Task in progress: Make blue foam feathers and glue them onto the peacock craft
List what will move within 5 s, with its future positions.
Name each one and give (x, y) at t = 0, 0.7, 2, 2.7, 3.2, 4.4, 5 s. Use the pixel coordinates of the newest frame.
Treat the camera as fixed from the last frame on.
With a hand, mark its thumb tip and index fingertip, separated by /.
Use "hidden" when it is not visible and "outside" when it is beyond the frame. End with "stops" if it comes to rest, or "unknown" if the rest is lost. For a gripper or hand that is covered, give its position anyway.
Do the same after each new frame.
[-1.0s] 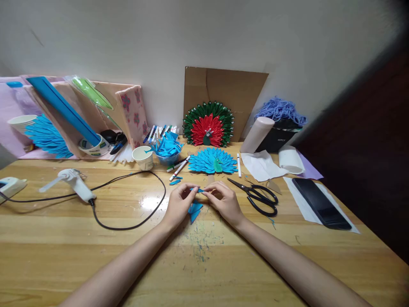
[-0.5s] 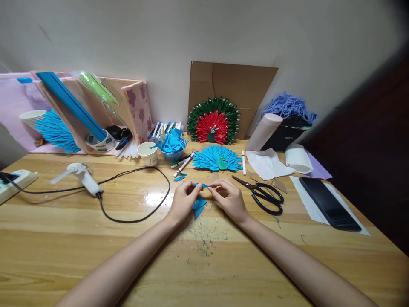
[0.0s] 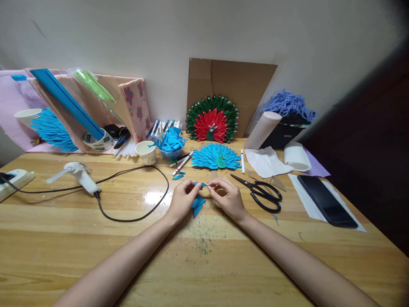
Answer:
rolled blue foam feather: (203, 184) (202, 184) (198, 180) (193, 178) (171, 171) (170, 176) (170, 176)
blue foam triangle: (194, 204) (194, 204) (194, 204) (194, 204) (194, 204) (189, 200) (203, 195)
left hand: (202, 184)/(201, 189) (201, 183)/(201, 190) (194, 178)/(196, 184) (188, 177)/(191, 182) (172, 170)/(173, 173) (189, 201)/(190, 192) (202, 190)/(199, 190)
right hand: (210, 188)/(208, 188) (210, 187)/(209, 188) (219, 179)/(216, 180) (212, 184)/(211, 185) (208, 186)/(212, 188) (200, 202)/(199, 199) (205, 191)/(204, 190)

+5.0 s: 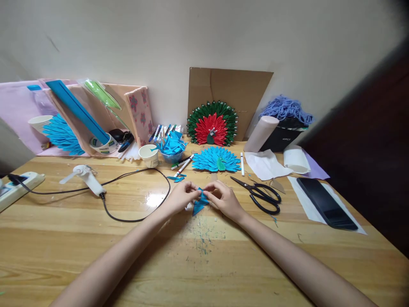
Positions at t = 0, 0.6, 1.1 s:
blue foam triangle: (202, 195) (205, 195) (191, 193)
right hand: (205, 193)/(204, 192) (208, 190)/(208, 185) (196, 196)/(196, 194)

